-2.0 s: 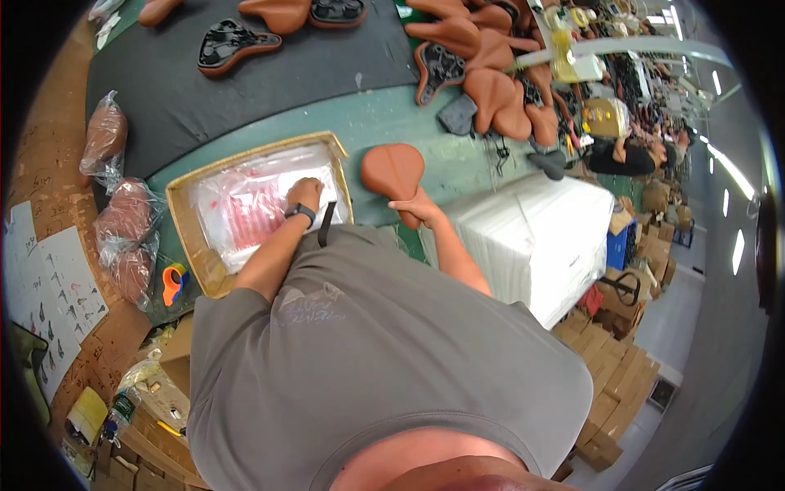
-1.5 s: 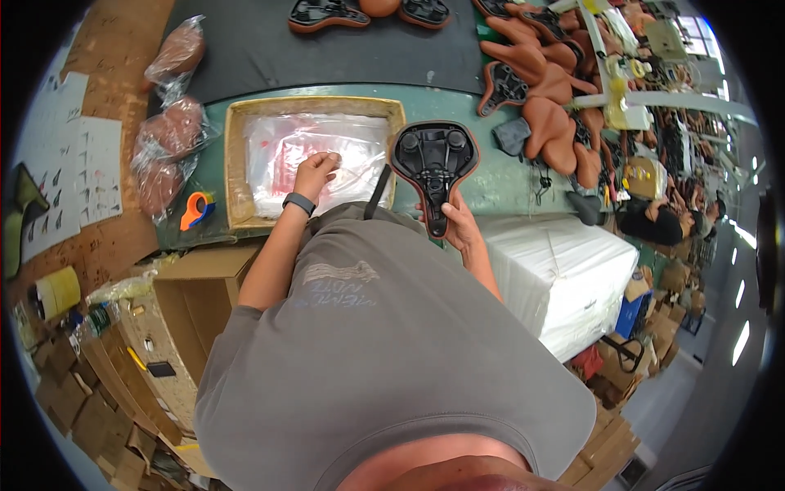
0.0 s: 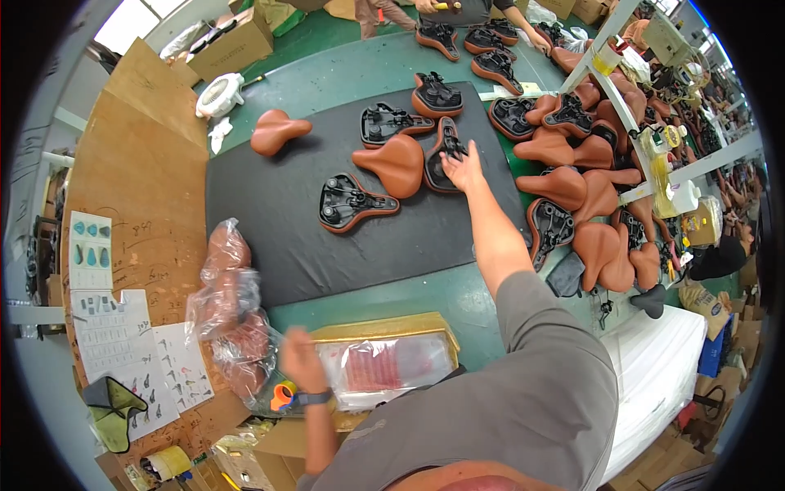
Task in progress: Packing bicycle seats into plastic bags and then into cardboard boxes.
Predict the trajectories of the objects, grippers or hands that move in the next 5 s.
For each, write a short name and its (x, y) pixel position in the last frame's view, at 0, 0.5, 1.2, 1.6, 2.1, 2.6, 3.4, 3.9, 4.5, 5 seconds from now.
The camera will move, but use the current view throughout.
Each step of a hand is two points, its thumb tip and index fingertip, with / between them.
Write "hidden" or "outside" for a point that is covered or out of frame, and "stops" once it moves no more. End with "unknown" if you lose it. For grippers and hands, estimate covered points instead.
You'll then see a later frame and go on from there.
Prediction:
brown bicycle seat: (445, 160) (496, 324) (456, 367) (424, 353) (391, 282) (290, 289) stops
brown bicycle seat: (352, 203) (352, 203) (352, 203) (352, 203) (352, 203) (346, 205) (508, 339) (450, 349) (418, 325) (373, 262)
clear plastic bag: hidden (379, 361) (373, 366) (368, 369) (364, 292) (290, 289) stops
clear plastic bag: hidden hidden hidden hidden hidden hidden (384, 354) (375, 355) (339, 337) (346, 301)
left hand: (305, 337)/(305, 332) (436, 363)/(424, 357) (394, 382)/(399, 377) (321, 406)/(323, 402) (353, 369)/(360, 365) (385, 355)/(383, 346) (417, 346)/(422, 348) (390, 362)/(396, 358) (362, 367)/(368, 354) (314, 243)/(320, 245)
right hand: (473, 139)/(452, 149) (494, 366)/(507, 356) (459, 418)/(454, 394) (431, 401)/(423, 384) (402, 323)/(398, 301) (371, 221)/(374, 193) (496, 379)/(518, 367) (453, 413)/(457, 387) (448, 368)/(439, 346) (400, 286)/(396, 235)

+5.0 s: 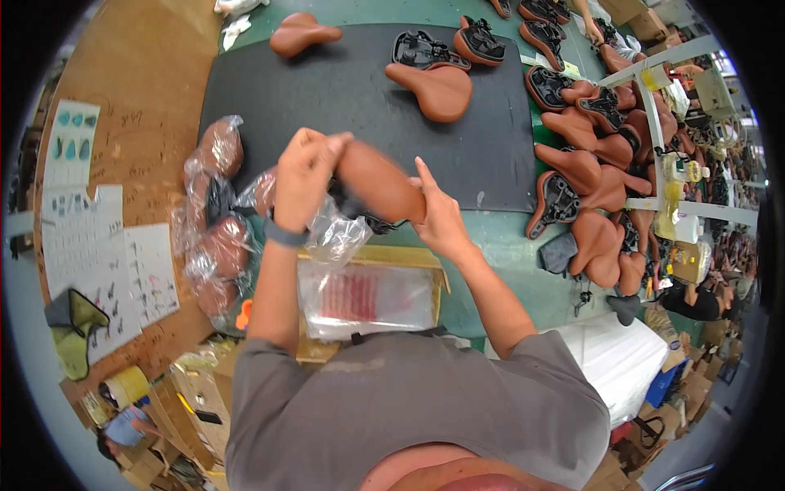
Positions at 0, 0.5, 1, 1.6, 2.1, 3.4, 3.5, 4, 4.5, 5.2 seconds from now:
brown bicycle seat: (375, 184) (223, 172) (230, 184) (230, 184) (230, 184) (230, 184) (230, 184) hidden hidden hidden
brown bicycle seat: (435, 91) (441, 89) (485, 195) (493, 323) (402, 315) (221, 244) (236, 246) hidden hidden hidden
brown bicycle seat: (424, 50) (424, 50) (424, 50) (424, 50) (424, 50) (424, 50) (424, 50) (424, 50) (424, 50) (407, 132)
brown bicycle seat: (480, 42) (480, 42) (480, 42) (480, 42) (480, 42) (480, 42) (480, 42) (466, 79) (482, 304) (482, 304)
brown bicycle seat: (302, 34) (302, 34) (302, 34) (302, 34) (302, 34) (302, 34) (302, 34) (302, 34) (288, 35) (370, 86)
brown bicycle seat: hidden hidden hidden hidden hidden hidden hidden (476, 28) (463, 43) (453, 128)
clear plastic bag: (341, 218) (218, 190) (230, 184) (230, 184) (230, 184) (230, 184) (230, 184) hidden hidden hidden
clear plastic bag: hidden hidden hidden (359, 288) (357, 336) (218, 250) (229, 252) hidden hidden hidden
left hand: (339, 143)/(343, 148) (189, 264)/(187, 259) (414, 292)/(410, 284) (394, 286)/(399, 292) (400, 353)/(404, 350) (235, 287)/(221, 287) (245, 280)/(226, 281) (291, 91)/(261, 85) (318, 33)/(268, 46) (369, 121)/(346, 82)
right hand: (410, 215)/(423, 158) (411, 93)/(426, 62) (489, 213)/(513, 202) (486, 343)/(479, 342) (425, 369)/(417, 350) (476, 203)/(479, 173) (486, 167)/(487, 137) (479, 13)/(490, 2) (460, 31)/(483, 30) (463, 130)/(455, 104)

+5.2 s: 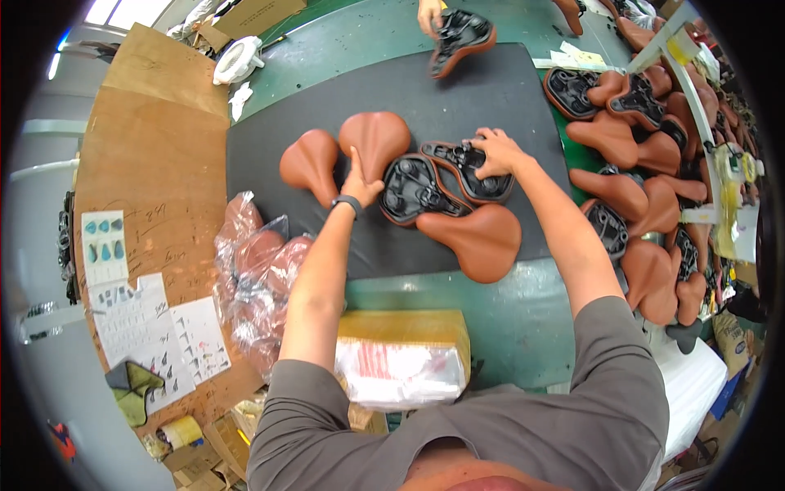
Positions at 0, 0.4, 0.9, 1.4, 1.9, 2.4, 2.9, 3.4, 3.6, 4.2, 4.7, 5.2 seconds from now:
brown bicycle seat: (417, 190) (439, 296) stops
brown bicycle seat: (478, 239) (478, 239) (478, 239) (478, 239) (478, 239) (478, 239) (478, 239) (478, 239) (478, 239) (534, 325) (517, 368) (461, 316)
brown bicycle seat: (373, 144) (413, 235) (415, 242) stops
brown bicycle seat: (310, 164) (310, 164) (322, 155) (359, 235) (504, 387) (540, 443) (441, 401) (427, 404) (416, 403) (243, 299) (255, 346) (255, 346)
brown bicycle seat: (472, 171) (503, 284) (526, 310) stops
brown bicycle seat: (462, 39) (462, 39) (424, 155) (492, 236) (510, 250) stops
clear plastic bag: hidden hidden hidden hidden hidden (398, 347) (381, 360) (380, 375) (362, 404) (237, 305) (250, 349) (250, 349)
clear plastic bag: hidden hidden hidden hidden hidden hidden hidden hidden hidden hidden (399, 348) (371, 396)
left hand: (380, 181)/(348, 144) (385, 274)/(381, 252) (343, 186)/(331, 186) (353, 268)/(362, 274) (467, 412)/(468, 414) (446, 349)/(444, 346) (416, 385)/(422, 382) (327, 399)/(330, 402) (347, 438)/(351, 435) (318, 388)/(308, 382) (442, 352)/(443, 350) (361, 417)/(365, 415)
right hand: (481, 174)/(469, 143) (516, 298)/(526, 259) (432, 165)/(431, 153) (499, 256)/(500, 250) (499, 436)/(502, 407) (522, 462)/(533, 446) (435, 443)/(445, 418) (422, 465)/(417, 437) (429, 443)/(436, 423) (490, 358)/(511, 341) (495, 419)/(506, 414) (431, 435)/(427, 415)

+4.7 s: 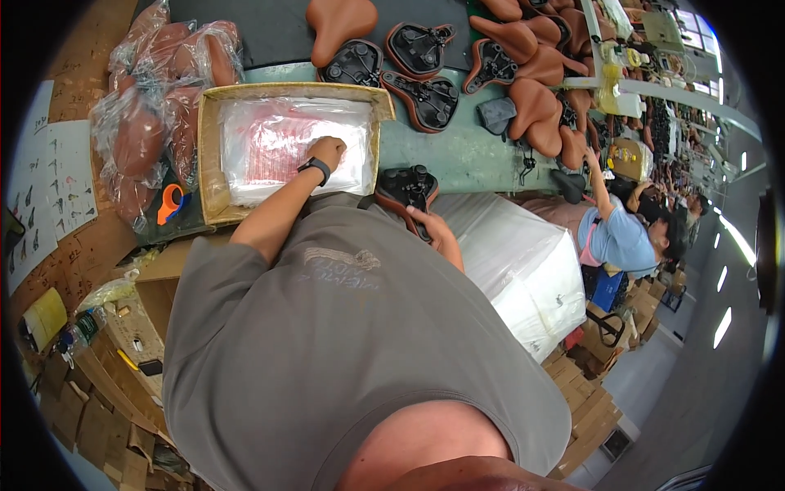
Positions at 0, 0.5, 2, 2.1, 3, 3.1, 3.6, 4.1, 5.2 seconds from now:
brown bicycle seat: (407, 196) (354, 127) (138, 143) stops
brown bicycle seat: (426, 101) (426, 101) (420, 146) (418, 154) (438, 178) (439, 181) (400, 134) (387, 128) (197, 51)
brown bicycle seat: (418, 48) (418, 48) (418, 48) (418, 48) (418, 48) (418, 48) (418, 48) (418, 48) (429, 156)
clear plastic bag: (294, 147) (283, 154) (136, 140) stops
clear plastic bag: hidden hidden (288, 148) (288, 148) (290, 144) (295, 142) (298, 154) (374, 112) (198, 50)
left hand: (343, 146)/(342, 147) (279, 162)/(287, 152) (348, 142)/(343, 140) (345, 143)/(340, 142) (327, 187)/(321, 177) (333, 171)/(330, 165) (236, 182)/(244, 176) (365, 178)/(383, 174) (360, 138)/(351, 136)
right hand: (412, 211)/(420, 210) (366, 182)/(354, 165) (466, 152)/(434, 153) (463, 163)/(429, 166) (436, 222)/(424, 194) (429, 226)/(421, 199) (394, 199)/(378, 172) (390, 172)/(392, 144) (424, 175)/(423, 178)

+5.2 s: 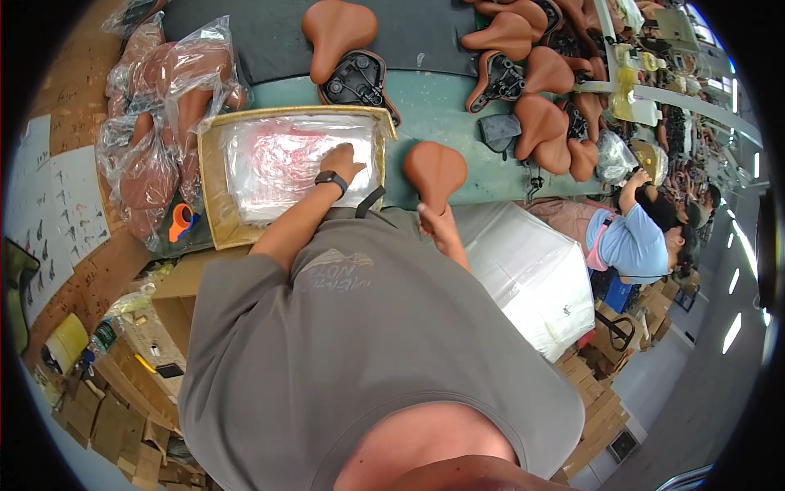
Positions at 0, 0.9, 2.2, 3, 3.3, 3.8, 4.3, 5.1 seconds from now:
brown bicycle seat: (358, 81) (358, 81) (367, 84) (432, 201) stops
brown bicycle seat: (434, 174) (358, 154) (114, 69) stops
clear plastic bag: (298, 163) (287, 175) (112, 70) stops
clear plastic bag: hidden hidden (314, 146) (293, 158) (301, 160) (298, 161) (299, 164) (299, 126)
left hand: (364, 157)/(355, 156) (319, 196)/(326, 197) (242, 138)/(239, 130) (327, 168)/(319, 163) (323, 174)/(317, 160) (324, 173)/(322, 164) (303, 197)/(305, 152) (274, 149)/(278, 131)
right hand: (428, 197)/(428, 196) (373, 229)/(356, 201) (383, 103)/(385, 105) (420, 215)/(422, 210) (421, 216)/(424, 212) (416, 219)/(422, 212) stops

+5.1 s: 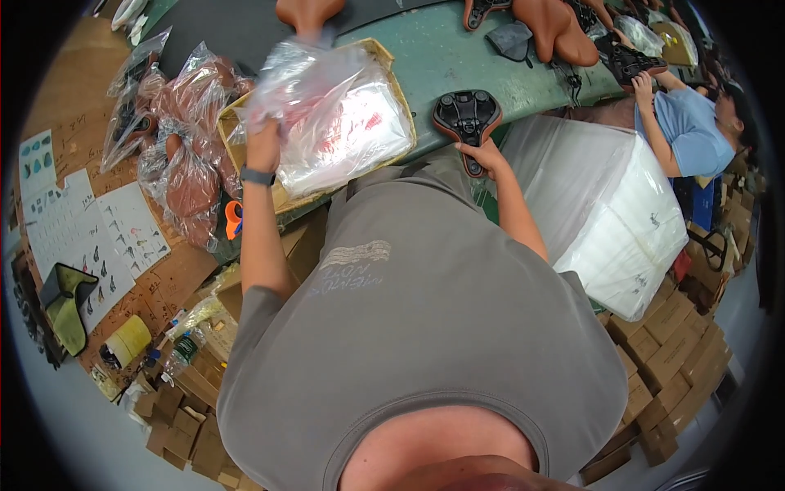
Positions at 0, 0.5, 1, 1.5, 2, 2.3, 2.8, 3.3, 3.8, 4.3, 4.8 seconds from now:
brown bicycle seat: (467, 123) (462, 118) (461, 120) (468, 123) (371, 93) (386, 87) (241, 79) (141, 177) stops
brown bicycle seat: (309, 14) (309, 14) (309, 14) (309, 14) (309, 14) (309, 14) (299, 12) (335, 15) (481, 131) (418, 73) (340, 86)
clear plastic bag: (300, 92) (308, 131) (312, 133) (319, 132) (311, 140) (316, 143) (212, 101) (141, 176) stops
clear plastic bag: hidden hidden hidden hidden hidden hidden (313, 128) (313, 128) (322, 129) (311, 131) (289, 148)
left hand: (284, 117)/(283, 103) (283, 152)/(288, 154) (377, 138)/(370, 120) (373, 120)/(370, 118) (330, 144)/(333, 132) (268, 137)/(279, 135) (129, 156)/(127, 148) (359, 107)/(353, 109) (363, 117)/(366, 121) (329, 121)/(323, 106) (333, 131)/(328, 129)
right hand: (456, 146)/(463, 139) (452, 142)/(457, 134) (450, 142)/(456, 137) (465, 137)/(465, 142) (388, 136)/(380, 124) (394, 151)/(380, 119) (281, 37)/(294, 31) (354, 29)/outside (478, 142)/(473, 143) (427, 123)/(413, 106) (352, 130)/(343, 114)

